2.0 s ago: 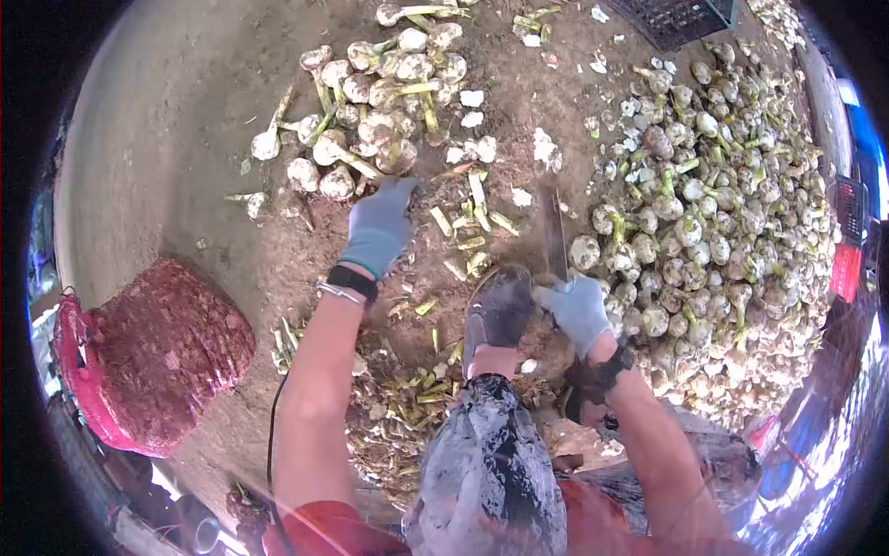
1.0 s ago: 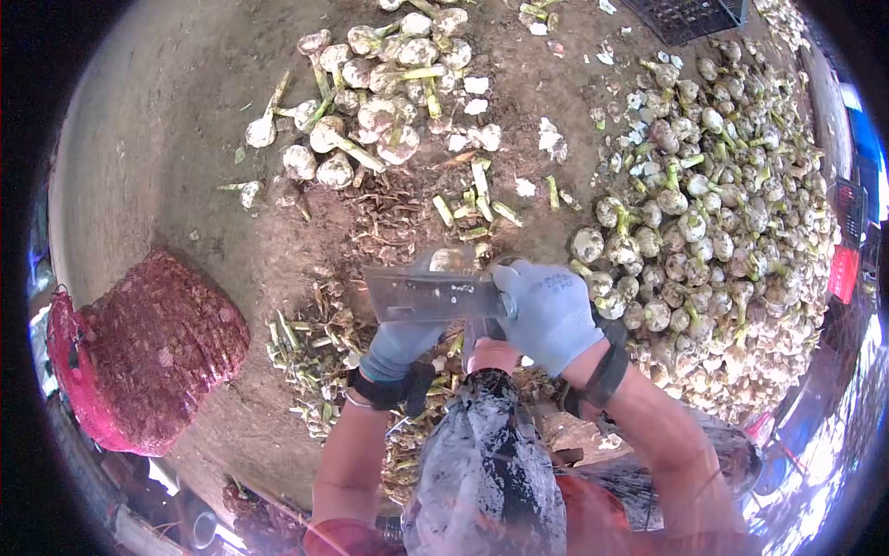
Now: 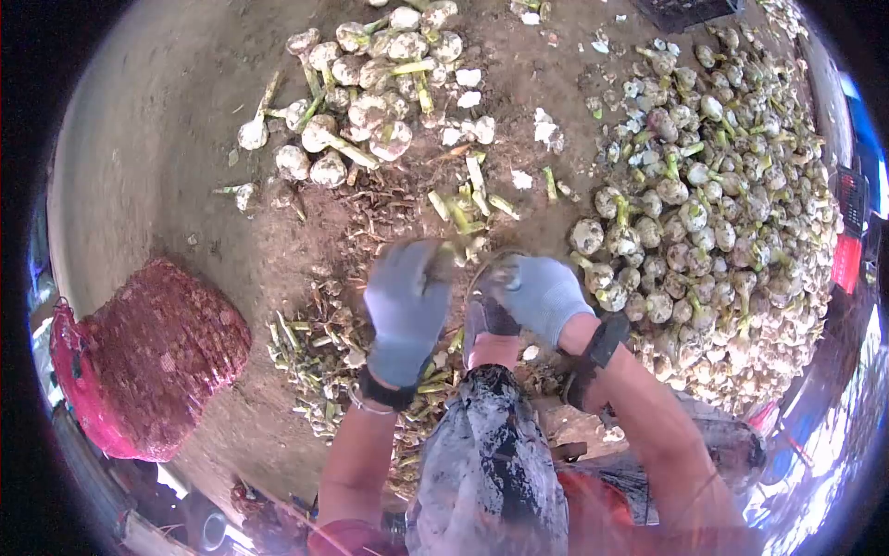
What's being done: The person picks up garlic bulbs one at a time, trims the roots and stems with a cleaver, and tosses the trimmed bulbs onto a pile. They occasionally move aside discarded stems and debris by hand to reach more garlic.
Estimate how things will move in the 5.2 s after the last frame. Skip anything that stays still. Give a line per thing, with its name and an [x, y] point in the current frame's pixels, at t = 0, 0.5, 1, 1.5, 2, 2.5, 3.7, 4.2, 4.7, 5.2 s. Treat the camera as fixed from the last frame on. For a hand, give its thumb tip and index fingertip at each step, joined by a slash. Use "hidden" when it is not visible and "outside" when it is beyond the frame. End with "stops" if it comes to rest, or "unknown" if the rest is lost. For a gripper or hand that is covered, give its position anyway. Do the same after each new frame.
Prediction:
steel cleaver: [481, 267] [589, 211] [524, 214] [466, 261] [485, 251] [540, 221] [447, 279] [512, 244] [504, 255] [550, 219]
small garlic bulb: [483, 129] [481, 182] [479, 234] [473, 234] hidden hidden hidden hidden hidden hidden
garlic bulb: [368, 111] [368, 111] [368, 111] [368, 111] [368, 111] hidden [451, 244] [455, 284] [443, 253] hidden
left hand: [448, 257]/[445, 244] [492, 161]/[478, 126] [499, 257]/[477, 211] [485, 276]/[474, 234] [468, 282]/[479, 271] [405, 115]/[369, 91] [468, 283]/[450, 231] [472, 301]/[459, 250] [460, 294]/[471, 285] [398, 174]/[403, 132]
right hand: [505, 293]/[514, 282] [552, 259]/[555, 250] [514, 251]/[515, 231] [525, 268]/[519, 251] [505, 276]/[506, 260] [524, 283]/[529, 272] [517, 275]/[507, 258] [548, 274]/[546, 262] [527, 296]/[533, 291] [531, 278]/[534, 269]

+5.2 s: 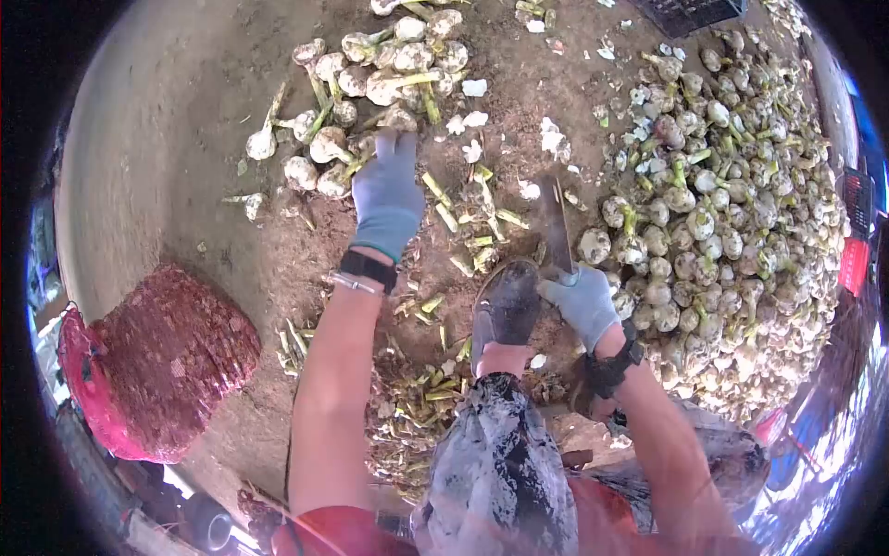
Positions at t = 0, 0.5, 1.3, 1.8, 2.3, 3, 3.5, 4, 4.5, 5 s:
steel cleaver: [557, 229] [542, 219] [567, 184] [454, 295] [542, 236] [539, 266] [517, 262] [580, 227] [559, 192] [462, 295]
large garlic bulb: [393, 146] [388, 182] [492, 235] [466, 255] [482, 285] [486, 258] [478, 254] hidden hidden hidden
garlic bulb with long stem: [399, 120] [439, 169] [465, 162] [465, 162] [465, 162] [465, 162] [465, 162] [478, 204] [494, 259] [472, 259]
left hand: [406, 186]/[409, 144] [385, 204]/[384, 173] [510, 266]/[473, 205] [462, 294]/[442, 240] [496, 320]/[482, 260] [486, 297]/[509, 292] [469, 293]/[487, 292] [486, 187]/[509, 163] [509, 282]/[489, 223] [479, 301]/[468, 251]
right hand: [538, 289]/[541, 279] [523, 281]/[526, 269] [520, 233]/[511, 225] [523, 288]/[520, 274] [551, 277]/[557, 260] [548, 293]/[555, 276] [542, 303]/[547, 286] [551, 282]/[557, 272] [518, 244]/[511, 232] [530, 286]/[519, 266]

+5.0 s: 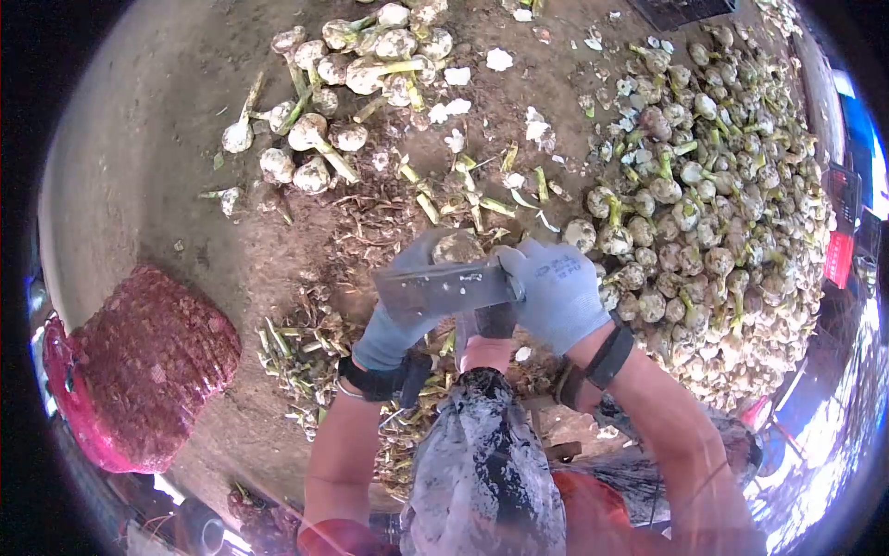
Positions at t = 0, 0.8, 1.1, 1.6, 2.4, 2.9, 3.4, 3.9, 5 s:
steel cleaver: [447, 289] [508, 252] [526, 255] [521, 213] [416, 290] [506, 214] [489, 228] [513, 212] [417, 292]
garlic bulb with long stem: [457, 252] [472, 292] hidden hidden hidden hidden hidden hidden hidden
garlic bulb: [349, 135] [349, 135] [349, 135] [357, 146] [438, 247] [448, 280] [552, 231] hidden hidden
large garlic bulb with thick stem: [307, 132] [307, 132] [307, 132] [307, 132] [307, 132] [307, 132] [307, 132] [318, 131] [436, 241]
left hand: [464, 295]/[452, 243] [481, 311]/[489, 275] [491, 313]/[513, 288] [366, 165]/[354, 132] [455, 290]/[435, 235] [466, 316]/[455, 264] [528, 327]/[555, 289] [328, 137]/[300, 119] [445, 285]/[424, 227]
right hand: [517, 279]/[505, 258] [519, 283]/[524, 265] [539, 296]/[539, 293] [510, 275]/[521, 268] [493, 290]/[483, 259] [528, 263]/[531, 247] [510, 301]/[517, 294] [501, 274]/[506, 264] [500, 285]/[492, 264]

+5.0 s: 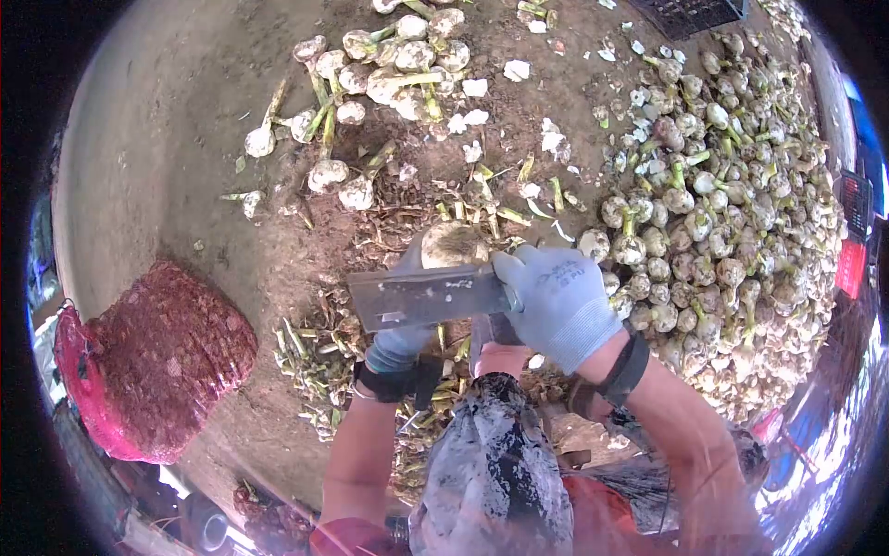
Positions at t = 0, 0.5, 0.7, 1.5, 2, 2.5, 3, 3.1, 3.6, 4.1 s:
steel cleaver: [433, 296] [545, 219] [552, 203] [555, 216] [521, 187] [432, 301] [505, 228] [542, 215] [450, 248] [560, 221]
large garlic bulb with thick stem: [453, 247] [486, 359] [486, 287] [662, 227] stops
garlic bulb: [357, 193] [357, 193] [357, 193] [355, 186] [461, 266] [442, 262] [457, 317] [462, 293] [430, 272] hidden
left hand: [461, 290]/[442, 234] [477, 362]/[481, 279] [473, 289]/[473, 241] [379, 217]/[393, 177] [478, 289]/[449, 235] [466, 304]/[445, 253] [478, 336]/[460, 269] [493, 342]/[475, 267] [450, 269]/[443, 252] [337, 200]/[337, 157]
right hand: [514, 291]/[507, 271] [545, 258]/[553, 255] [517, 269]/[506, 256] [529, 283]/[532, 267] [480, 249]/[476, 236] [496, 314]/[498, 284] [525, 282]/[528, 261] [525, 273]/[529, 259] [485, 287]/[486, 267] [531, 280]/[533, 267]

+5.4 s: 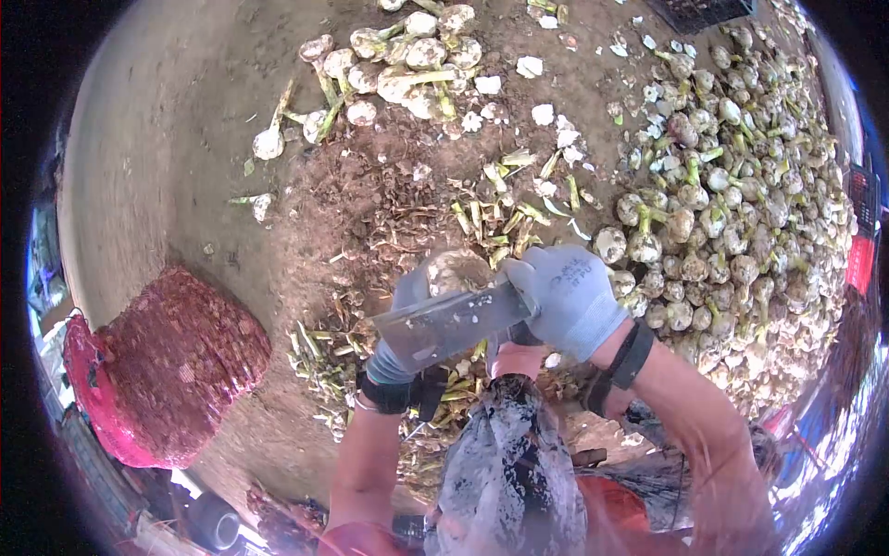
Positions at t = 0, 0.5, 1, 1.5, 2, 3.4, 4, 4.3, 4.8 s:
steel cleaver: [456, 321] [542, 258] [484, 309] [582, 205] [541, 260] [588, 217] [429, 299] [434, 301] [520, 222]
garlic bulb: [457, 275] [486, 299] [480, 280] [492, 274] [489, 271] hidden hidden hidden hidden
small garlic bulb with thin stem: [261, 206] [261, 206] [261, 206] [261, 206] [261, 206] [278, 214] [424, 265] [437, 265] [451, 309]
left hand: [477, 319]/[455, 259] [512, 362]/[491, 277] [503, 328]/[479, 264] [512, 298]/[472, 239] [501, 275]/[504, 246] [286, 227]/[270, 202] [454, 297]/[424, 236] [458, 304]/[435, 245] [480, 327]/[463, 277]
right hand: [530, 298]/[511, 276] [549, 287]/[554, 271] [554, 296]/[544, 270] [528, 272]/[516, 258] [531, 308]/[533, 299] [563, 276]/[566, 268] [497, 290]/[489, 269] [504, 292]/[501, 276] [558, 263]/[557, 254]

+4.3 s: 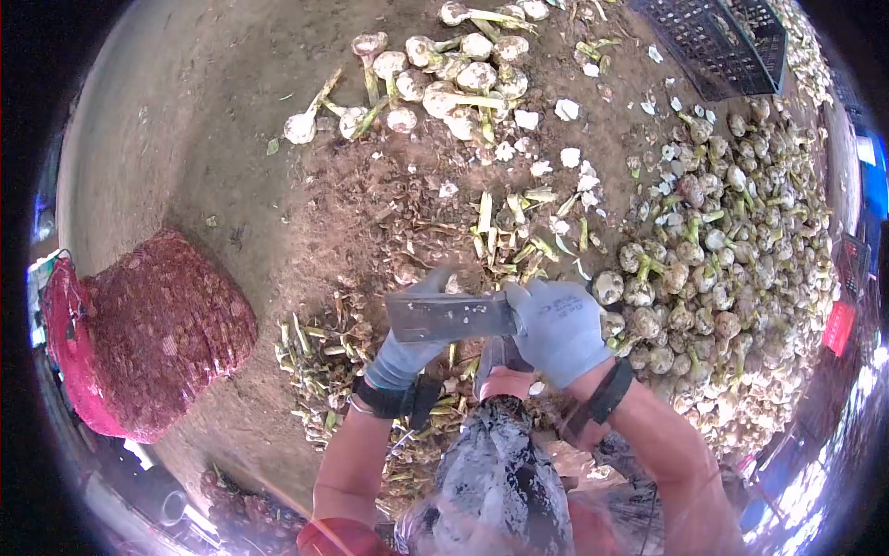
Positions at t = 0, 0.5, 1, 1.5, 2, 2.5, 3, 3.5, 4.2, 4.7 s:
steel cleaver: [453, 317] [535, 255] [553, 268] [568, 280] [585, 279] [582, 272] [645, 246] [495, 240] [588, 229] [590, 208]
small garlic bulb with thin stem: [460, 284] [475, 327] hidden hidden hidden hidden hidden hidden hidden hidden
garlic bulb: [354, 122] [354, 122] [354, 122] [354, 122] [354, 122] [354, 122] [354, 122] [354, 122] [475, 240] [523, 256]
left hand: [475, 324]/[460, 264] [501, 348]/[490, 299] [562, 371]/[590, 349] [436, 266]/[432, 248] [460, 292]/[468, 267] [504, 224]/[500, 206] [630, 155]/[634, 130] [398, 304]/[403, 278] [473, 245]/[463, 213] [543, 289]/[524, 241]
right hand: [520, 319]/[519, 304] [565, 298]/[564, 290] [531, 345]/[535, 336] [539, 330]/[539, 328] [548, 324]/[548, 325] [547, 314]/[547, 309] [599, 264]/[595, 266] [472, 289]/[471, 287] [544, 267]/[533, 264] [554, 253]/[544, 254]

